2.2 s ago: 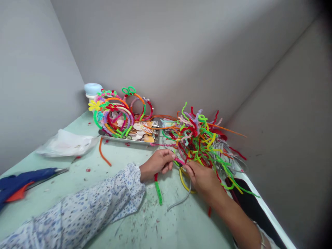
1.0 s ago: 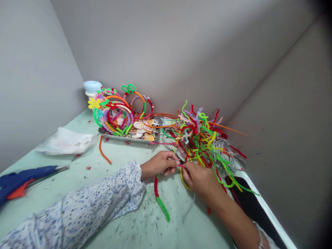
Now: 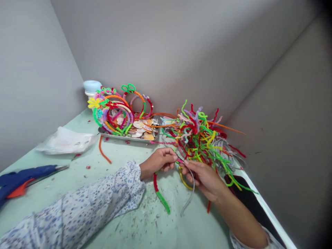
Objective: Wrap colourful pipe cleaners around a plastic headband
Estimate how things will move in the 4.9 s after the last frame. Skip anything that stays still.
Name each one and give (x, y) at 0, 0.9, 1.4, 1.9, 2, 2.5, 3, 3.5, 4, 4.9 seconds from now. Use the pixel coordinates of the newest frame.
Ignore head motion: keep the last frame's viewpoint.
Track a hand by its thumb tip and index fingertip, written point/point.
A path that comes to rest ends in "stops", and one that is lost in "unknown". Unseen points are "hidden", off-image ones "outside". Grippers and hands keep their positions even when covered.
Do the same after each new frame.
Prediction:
partly wrapped plastic headband: (176, 160) (176, 161) (176, 162) (172, 156) (174, 152) (176, 149) (176, 150) (178, 155) (178, 156) (175, 162)
hot pink pipe cleaner: (180, 160) (179, 161) (179, 162) (180, 155) (183, 153) (185, 152) (184, 153) (184, 157) (184, 157) (182, 161)
left hand: (179, 158)/(177, 160) (180, 158)/(177, 161) (179, 159)/(177, 162) (174, 149)/(178, 157) (173, 147)/(177, 156) (172, 149)/(173, 155) (174, 150)/(175, 156) (177, 153)/(178, 162) (175, 153)/(177, 162) (179, 157)/(178, 162)
right hand: (186, 161)/(183, 169) (186, 164)/(180, 165) (185, 166)/(182, 167) (190, 161)/(187, 160) (193, 159)/(190, 159) (195, 159)/(193, 158) (192, 160)/(190, 154) (190, 159)/(187, 159) (188, 160)/(185, 158) (188, 162)/(185, 162)

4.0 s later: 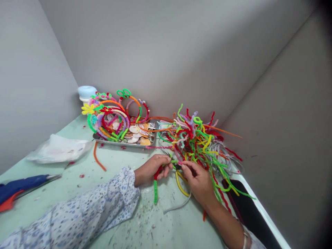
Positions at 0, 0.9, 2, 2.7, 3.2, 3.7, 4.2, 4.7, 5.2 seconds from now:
partly wrapped plastic headband: (174, 162) (171, 168) (169, 166) (169, 163) (168, 162) (169, 162) (169, 163) (171, 162) (172, 165)
left hand: (171, 159)/(173, 168) (175, 163)/(174, 168) (174, 163)/(172, 166) (173, 160)/(173, 163) (170, 160)/(173, 161) (169, 162)/(174, 160) (172, 163)/(176, 163) (173, 161)/(176, 164) (176, 164)/(177, 167)

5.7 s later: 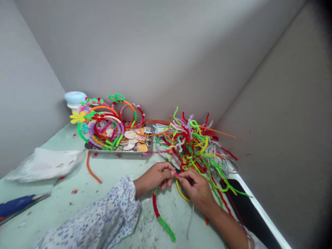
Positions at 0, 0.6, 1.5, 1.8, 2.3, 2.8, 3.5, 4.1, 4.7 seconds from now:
partly wrapped plastic headband: (174, 175) (174, 176) (172, 175) (171, 172) (170, 174) (165, 170) (170, 172) (172, 172) (168, 177)
hot pink pipe cleaner: (176, 176) (177, 176) (173, 175) (168, 171) (168, 173) (170, 169) (173, 173) (175, 172) (171, 177)
left hand: (176, 173)/(176, 176) (176, 176)/(178, 176) (180, 179)/(179, 177) (177, 174)/(175, 173) (177, 175)/(175, 176) (168, 157)/(173, 164) (177, 170)/(177, 170) (181, 174)/(183, 174) (181, 146)/(186, 138)
right hand: (181, 178)/(179, 179) (180, 178)/(179, 179) (181, 176)/(180, 176) (182, 176)/(180, 176) (181, 176)/(180, 177) (184, 172)/(182, 171) (211, 126)/(207, 126) (195, 138)/(189, 136) (193, 151)/(187, 148)

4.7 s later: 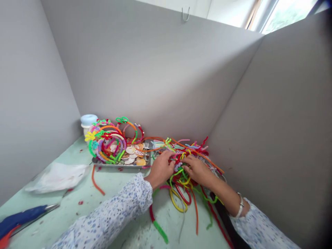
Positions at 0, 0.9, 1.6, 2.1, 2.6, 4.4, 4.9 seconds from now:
tangled bunch of colourful pipe cleaners: (186, 160) (186, 161) (198, 144) (201, 143) (204, 142) (202, 138) (204, 138)
pale pink pipe cleaner: hidden hidden (170, 144) (176, 144) (183, 145) (171, 131) (178, 138)
left hand: (174, 162)/(178, 155) (172, 162)/(174, 156) (164, 147)/(163, 143) (167, 152)/(169, 150) (190, 160)/(188, 154) (182, 144)/(181, 142) (182, 142)/(180, 144)
right hand: (185, 166)/(180, 163) (188, 150)/(183, 149) (198, 143)/(196, 143) unknown

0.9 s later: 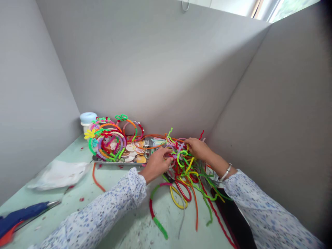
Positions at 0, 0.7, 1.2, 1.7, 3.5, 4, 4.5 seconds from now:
tangled bunch of colourful pipe cleaners: (186, 158) (198, 141) (201, 140) (204, 139) (202, 134) (204, 135) (205, 135)
pale pink pipe cleaner: hidden (169, 141) (176, 141) (183, 142) (171, 128) (178, 135) (169, 131)
left hand: (172, 158)/(174, 153) (164, 144)/(163, 140) (167, 149)/(169, 147) (190, 156)/(188, 151) (182, 141)/(181, 139) (182, 139)/(180, 141) (175, 135)/(174, 137)
right hand: (189, 147)/(184, 146) (198, 140)/(197, 140) unknown

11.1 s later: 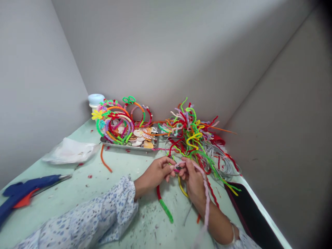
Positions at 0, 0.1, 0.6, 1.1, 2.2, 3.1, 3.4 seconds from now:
pale pink pipe cleaner: (207, 190) (211, 187) (226, 181) (203, 182) (178, 151) (178, 140) (179, 140)
right hand: (188, 160)/(182, 160) (191, 159)/(185, 160) (188, 158)/(184, 158) (183, 160)/(179, 163) (180, 162)/(177, 166) (184, 160)/(178, 162) (185, 160)/(179, 162)

